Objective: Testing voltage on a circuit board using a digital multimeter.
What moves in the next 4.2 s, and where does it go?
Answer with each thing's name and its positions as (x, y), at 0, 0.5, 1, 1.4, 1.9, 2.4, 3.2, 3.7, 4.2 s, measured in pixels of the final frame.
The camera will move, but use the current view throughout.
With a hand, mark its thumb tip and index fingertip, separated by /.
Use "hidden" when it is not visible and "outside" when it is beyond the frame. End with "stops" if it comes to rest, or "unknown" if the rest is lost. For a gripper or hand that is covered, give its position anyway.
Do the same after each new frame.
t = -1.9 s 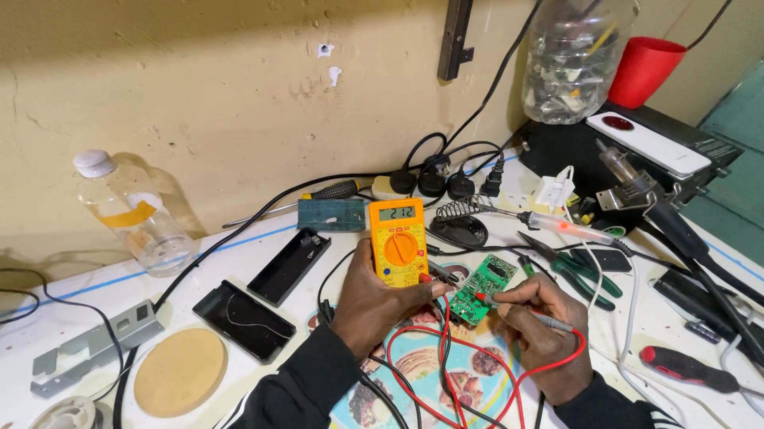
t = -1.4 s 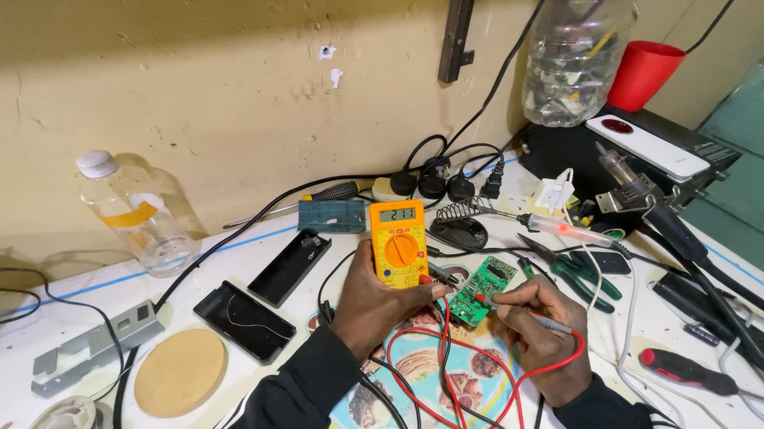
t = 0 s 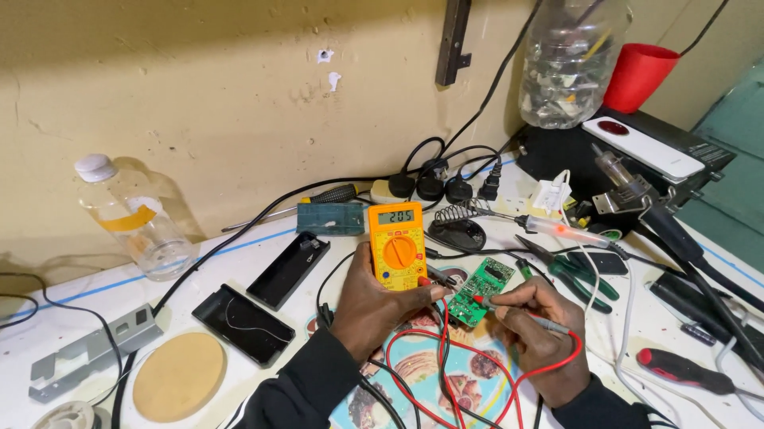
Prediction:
red-lead test probe: (524, 315) (523, 315) (524, 314) (531, 292) stops
right hand: (510, 307)/(497, 305) (508, 304)/(495, 304) (509, 303)/(495, 302) (518, 284)/(509, 291) (510, 284)/(501, 291) stops

